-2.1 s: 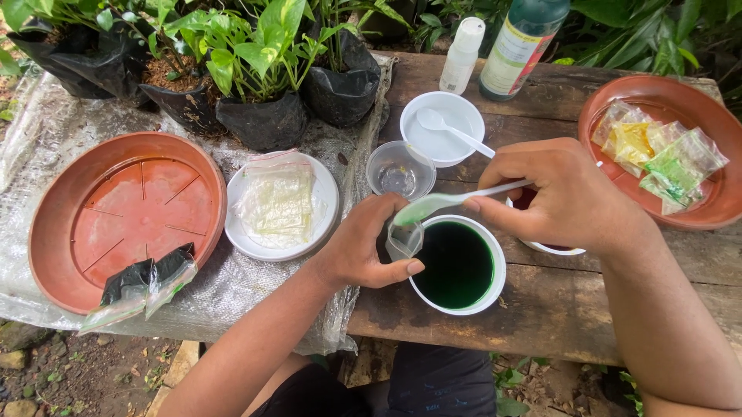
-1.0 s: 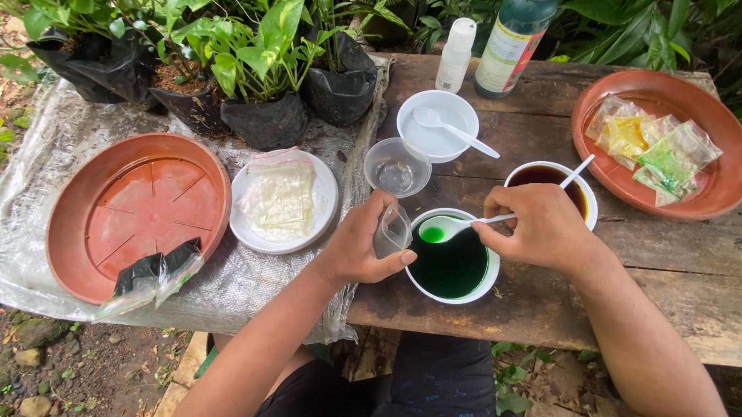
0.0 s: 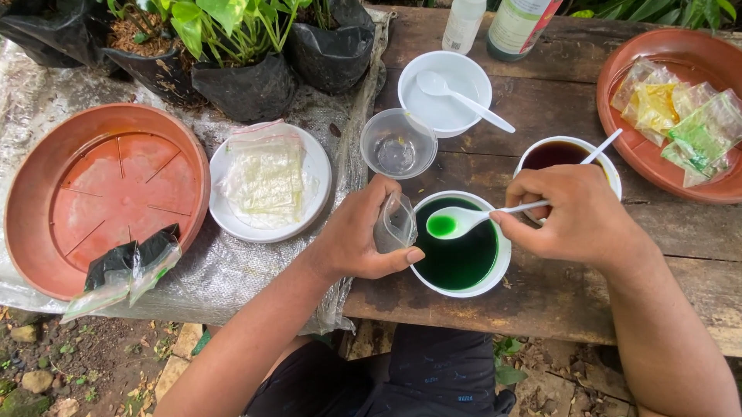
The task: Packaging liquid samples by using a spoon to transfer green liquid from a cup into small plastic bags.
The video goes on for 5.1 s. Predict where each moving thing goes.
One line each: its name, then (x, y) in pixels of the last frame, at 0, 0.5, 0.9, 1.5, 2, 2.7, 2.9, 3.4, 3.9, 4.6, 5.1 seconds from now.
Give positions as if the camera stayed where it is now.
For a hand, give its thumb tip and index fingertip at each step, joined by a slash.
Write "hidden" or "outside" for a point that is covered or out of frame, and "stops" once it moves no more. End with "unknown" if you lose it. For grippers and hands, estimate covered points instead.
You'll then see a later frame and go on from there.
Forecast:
white plastic spoon with green-stained bowl: (489, 214) (488, 208) (464, 214) (456, 220) (454, 229) (492, 208) (488, 209) (472, 227) (474, 248) (496, 232) (477, 207)
left hand: (420, 254)/(394, 212) (421, 249)/(397, 213) (419, 256)/(415, 203) (418, 261)/(406, 207) (416, 261)/(406, 209) (416, 258)/(398, 211) (415, 257)/(398, 212) (415, 257)/(397, 212) (415, 259)/(399, 211) (417, 260)/(400, 211) (421, 260)/(412, 207)
right hand: (493, 217)/(514, 217) (490, 207)/(510, 206) (471, 218)/(481, 209) (463, 224)/(479, 217) (468, 228)/(476, 223) (504, 210)/(513, 216) (500, 211)/(506, 211) (482, 228)/(487, 230) (486, 250)/(495, 249) (503, 229)/(511, 229) (483, 203)/(492, 204)

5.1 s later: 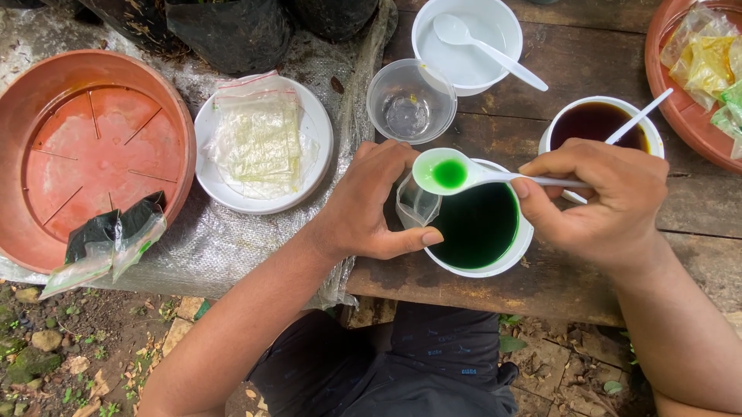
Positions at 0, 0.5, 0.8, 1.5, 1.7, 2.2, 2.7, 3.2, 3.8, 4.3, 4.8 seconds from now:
white plastic spoon with green-stained bowl: (504, 177) (482, 189) (479, 193) (495, 187) (519, 178) (503, 213) (502, 202) (518, 175) (488, 179) (477, 195) (533, 175)
left hand: (438, 237)/(428, 175) (439, 241)/(427, 180) (439, 240)/(422, 182) (437, 241)/(422, 180) (435, 239)/(418, 178) (433, 239)/(413, 184) (433, 240)/(414, 185) (434, 240)/(415, 182) (437, 234)/(439, 169) (435, 237)/(422, 181) (434, 235)/(421, 179)
right hand: (512, 172)/(523, 174) (497, 194)/(508, 184) (494, 201)/(508, 187) (520, 192)/(525, 188) (540, 172)/(548, 178) (521, 208)/(530, 209) (518, 200)/(524, 200) (535, 168)/(548, 174) (501, 181)/(514, 181) (497, 196)/(514, 195) (553, 163)/(567, 168)

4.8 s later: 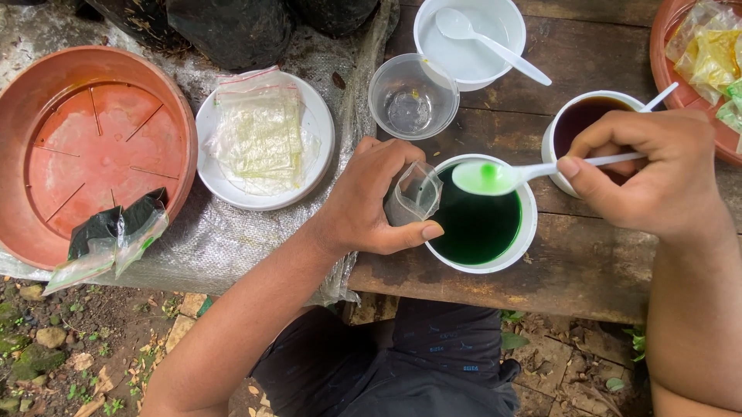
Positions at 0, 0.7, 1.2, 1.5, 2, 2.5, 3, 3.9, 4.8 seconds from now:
white plastic spoon with green-stained bowl: (536, 170) (510, 197) (511, 182) (515, 177) (525, 169) (506, 171) (490, 179) (483, 189) (552, 213)
small clear open plastic bag: (414, 195) (414, 195) (414, 195) (414, 195) (415, 194) (418, 201) (418, 205) (417, 193) (363, 229)
left hand: (437, 230)/(423, 175) (436, 230)/(421, 179) (437, 231)/(421, 180) (438, 231)/(420, 181) (437, 231)/(420, 180) (442, 232)/(437, 169) (442, 232)/(434, 172) (438, 229)/(423, 173) (401, 252)/(377, 210)
right hand: (557, 158)/(570, 163) (523, 191)/(536, 197) (523, 181)/(536, 183) (526, 175)/(545, 180) (541, 163)/(560, 169) (518, 167)/(532, 170) (506, 180)/(524, 177) (504, 190)/(525, 188) (578, 225)/(573, 214)

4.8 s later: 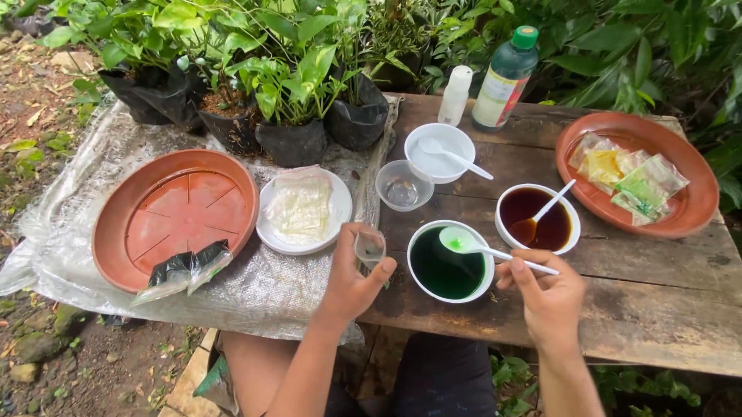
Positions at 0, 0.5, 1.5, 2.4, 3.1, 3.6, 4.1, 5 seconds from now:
white plastic spoon with green-stained bowl: (496, 253) (493, 256) (483, 256) (482, 258) (488, 259) (455, 266) (436, 274) (484, 258)
small clear open plastic bag: (370, 249) (375, 258) (375, 260) (378, 262) (384, 261) stops
left hand: (393, 259)/(379, 242) (396, 272)/(380, 253) (395, 271)/(377, 253) (406, 276)/(373, 258) (408, 278)/(383, 252) stops
right hand: (513, 259)/(511, 253) (518, 265)/(507, 257) (505, 264)/(495, 256) (507, 263)/(497, 254) (516, 268)/(507, 261) (488, 280)/(477, 271) (461, 295)/(458, 282) (511, 270)/(504, 262)

